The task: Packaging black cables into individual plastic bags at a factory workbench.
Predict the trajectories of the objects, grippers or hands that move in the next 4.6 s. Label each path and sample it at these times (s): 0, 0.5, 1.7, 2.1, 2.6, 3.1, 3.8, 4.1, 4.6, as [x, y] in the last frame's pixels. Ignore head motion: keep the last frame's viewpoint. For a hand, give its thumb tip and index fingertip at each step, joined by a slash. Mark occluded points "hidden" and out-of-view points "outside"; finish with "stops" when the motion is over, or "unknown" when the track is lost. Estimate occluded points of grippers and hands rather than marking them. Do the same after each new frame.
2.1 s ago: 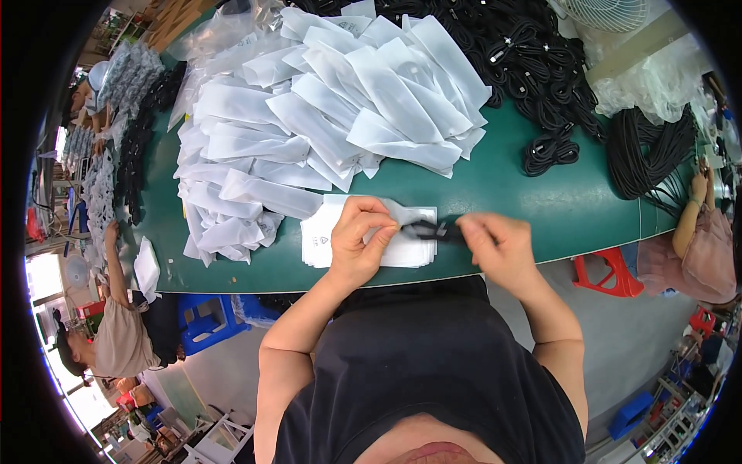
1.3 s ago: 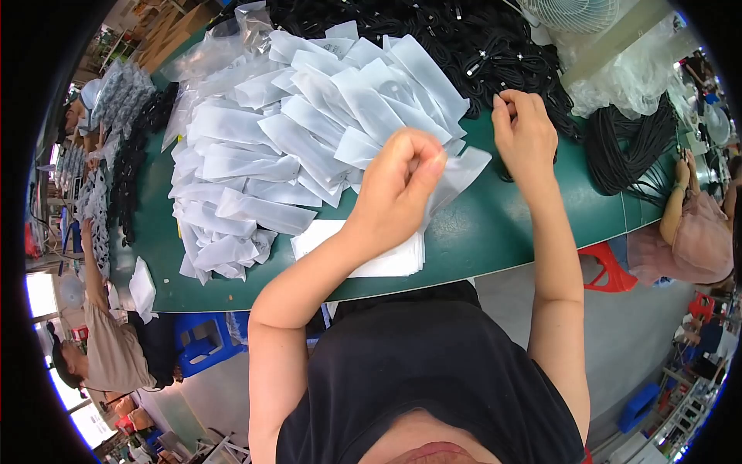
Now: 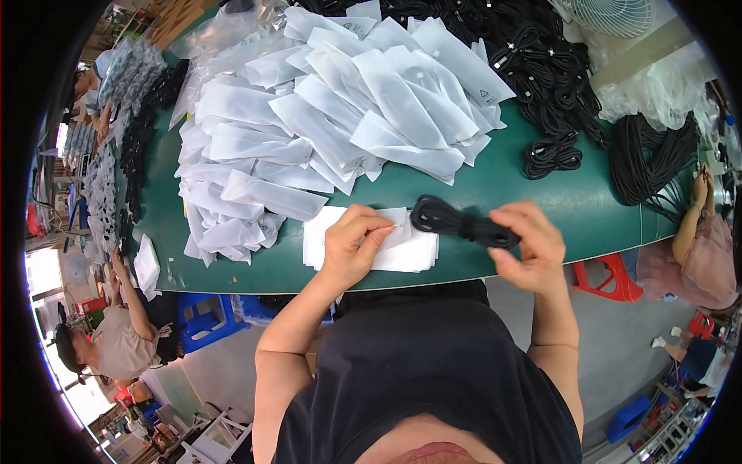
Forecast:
coiled black cable: [464, 224] [439, 249] [458, 228] [453, 259] hidden hidden hidden hidden hidden
frosted plastic bag: [388, 229] [390, 228] [414, 208] [422, 229] [459, 176] [462, 67] stops
coiled black cable: hidden hidden hidden hidden hidden [556, 147] [463, 231] [453, 244] [447, 244]
frosted plastic bag: hidden hidden hidden hidden [398, 247] [372, 240] [393, 236] [392, 237] [402, 234]
left hand: [388, 231]/[387, 226] [389, 228]/[388, 224] [411, 211]/[406, 207] [422, 220]/[416, 217] [435, 111]/[442, 113] [420, 243]/[417, 227] [400, 233]/[398, 230] [400, 235]/[397, 232] [411, 233]/[405, 229]
right hand: [491, 249]/[494, 215] [465, 272]/[459, 249] [464, 244]/[474, 202] [448, 267]/[451, 234] [564, 155]/[555, 137] [564, 153]/[557, 134] [477, 246]/[480, 238] [469, 260]/[464, 254] [459, 270]/[444, 258]

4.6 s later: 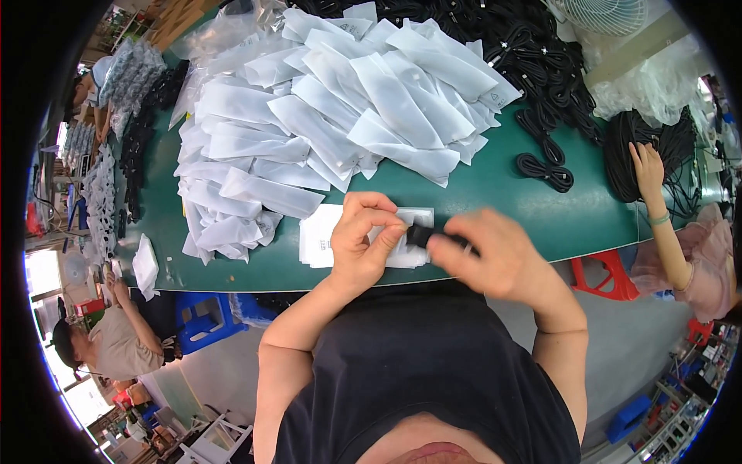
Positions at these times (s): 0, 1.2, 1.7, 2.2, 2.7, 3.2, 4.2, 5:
frosted plastic bag: [397, 230] [406, 61] stops
coiled black cable: [544, 172] [521, 182] [457, 229] [448, 239] [443, 257] hidden hidden hidden
frosted plastic bag: hidden [366, 236] [381, 236] [391, 237] [399, 248] [413, 214] [400, 80] [406, 80]
coiled black cable: [540, 137] [540, 137] [540, 137] [540, 137] [540, 137] [540, 137] [534, 137] [464, 235]
left hand: [405, 229]/[399, 225] [405, 232]/[401, 222] [395, 235]/[395, 230] [397, 230]/[394, 226] [406, 235]/[402, 232] [418, 234]/[411, 230] [383, 64]/[378, 53] [396, 237]/[393, 233]
right hand: [453, 265]/[438, 252] [531, 195]/[529, 174] [477, 240]/[465, 226] [461, 263]/[449, 252] [449, 265]/[439, 254] [440, 255]/[443, 221] [539, 154]/[551, 139] [481, 251]/[481, 238]

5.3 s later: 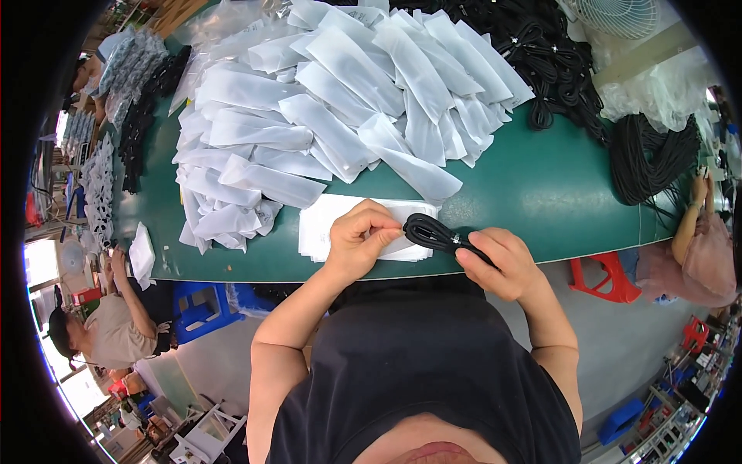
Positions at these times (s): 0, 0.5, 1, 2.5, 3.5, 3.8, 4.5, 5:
coiled black cable: [450, 240] [464, 216] [452, 228] hidden hidden hidden hidden hidden
frosted plastic bag: [377, 230] [332, 218] [361, 226] [420, 147] [381, 110] stops
coiled black cable: [541, 107] [541, 107] [541, 107] hidden [475, 212] [461, 227] [434, 244] [455, 195]
frosted plastic bag: hidden hidden hidden [390, 232] [363, 227] [383, 227] [424, 228] [427, 204]
left hand: [398, 232]/[395, 228] [375, 208]/[368, 204] [391, 239]/[389, 232] [374, 129]/[380, 123] [409, 225]/[407, 218] [400, 225]/[397, 222] [420, 239]/[414, 234] [447, 189]/[436, 189]
right hand: [472, 257]/[465, 248] [479, 234]/[473, 225] [470, 243]/[464, 236] [518, 125]/[544, 101] [488, 234]/[494, 210] [480, 251]/[477, 238] [438, 293]/[446, 229] [558, 138]/[552, 108]

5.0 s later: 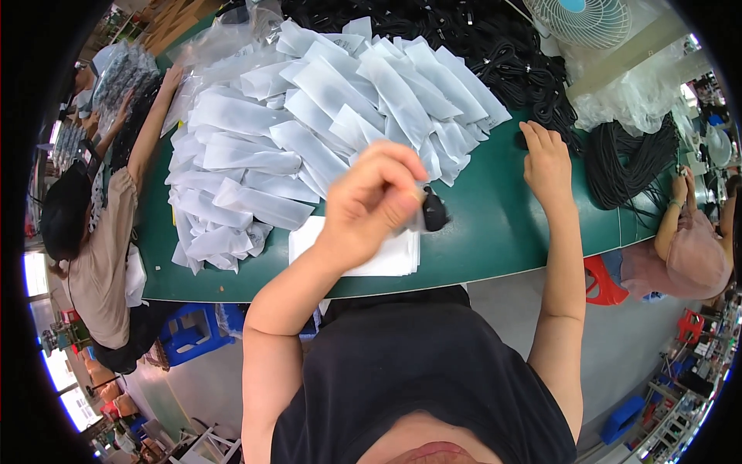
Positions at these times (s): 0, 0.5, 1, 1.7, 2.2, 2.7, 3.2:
coiled black cable: [432, 211] [438, 208] [451, 180] hidden hidden hidden hidden
frosted plastic bag: [408, 220] [427, 220] [454, 208] [469, 152] [457, 154] stops
coiled black cable: [532, 139] [532, 139] [532, 139] [531, 140] [511, 180] [434, 245] hidden
frosted plastic bag: [357, 248] [357, 248] [357, 248] [357, 248] [355, 246] [371, 247] [394, 242]
left hand: [426, 207]/[416, 207] [422, 179]/[421, 184] [427, 149]/[433, 162] [442, 115]/[451, 125] [392, 236]/[392, 222] [385, 247]/[384, 245] [406, 256]/[401, 253]
right hand: [532, 151]/[526, 123] [447, 234]/[443, 232] [489, 191]/[498, 180] [538, 147]/[531, 125] [502, 200]/[510, 164] [443, 263]/[443, 240] [407, 300]/[415, 253]

